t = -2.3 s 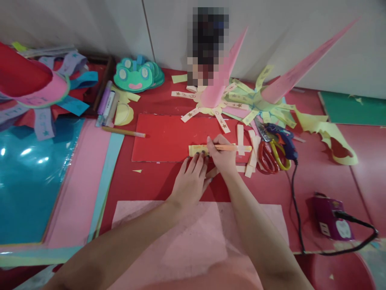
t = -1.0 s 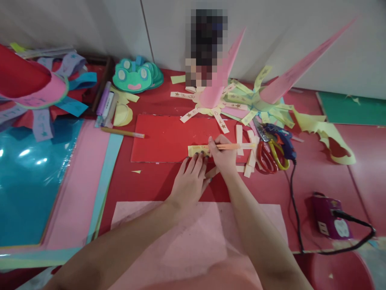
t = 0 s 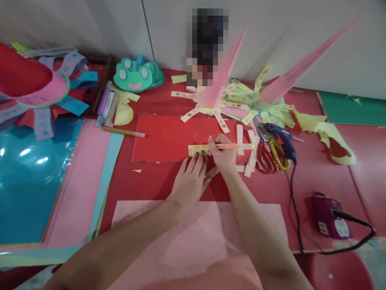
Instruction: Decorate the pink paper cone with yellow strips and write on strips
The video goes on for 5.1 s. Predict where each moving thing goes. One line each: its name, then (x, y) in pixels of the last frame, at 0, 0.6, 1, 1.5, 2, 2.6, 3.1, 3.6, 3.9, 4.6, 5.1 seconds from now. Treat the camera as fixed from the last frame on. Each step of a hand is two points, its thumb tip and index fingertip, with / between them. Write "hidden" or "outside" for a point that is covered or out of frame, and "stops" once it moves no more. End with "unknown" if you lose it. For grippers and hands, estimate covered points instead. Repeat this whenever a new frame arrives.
orange pen: (229, 146) (229, 146) (229, 146) (237, 145) (241, 144) (227, 149) (227, 145) (227, 151) (228, 146) stops
right hand: (210, 137)/(216, 150) (210, 138)/(216, 150) (210, 138)/(216, 150) (216, 135)/(220, 148) (220, 134)/(222, 147) (205, 140)/(210, 148) (208, 137)/(210, 146) (206, 140)/(210, 148) (208, 136)/(211, 146) stops

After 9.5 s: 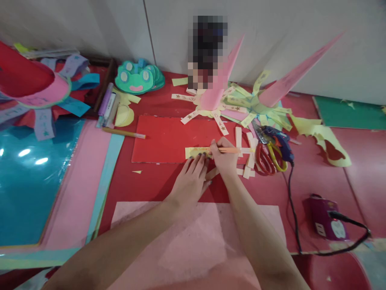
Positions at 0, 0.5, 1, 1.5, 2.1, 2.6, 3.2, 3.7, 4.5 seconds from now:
orange pen: (230, 150) (229, 150) (230, 150) (241, 153) (242, 154) (241, 151) (236, 155) (238, 151) (228, 154)
right hand: (212, 141)/(217, 152) (212, 142)/(217, 153) (213, 141)/(219, 152) (221, 138)/(223, 151) (223, 137)/(225, 150) (221, 137)/(223, 150) (217, 139)/(220, 151) (220, 137)/(222, 150) (211, 140)/(211, 150)

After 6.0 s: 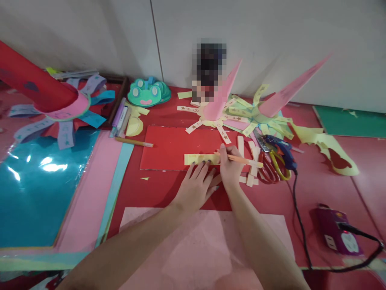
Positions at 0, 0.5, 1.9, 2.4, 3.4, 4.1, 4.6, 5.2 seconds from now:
orange pen: (239, 159) (243, 163) (231, 157) stops
right hand: (222, 145)/(222, 156) (227, 146)/(226, 157) (214, 148)/(218, 159) stops

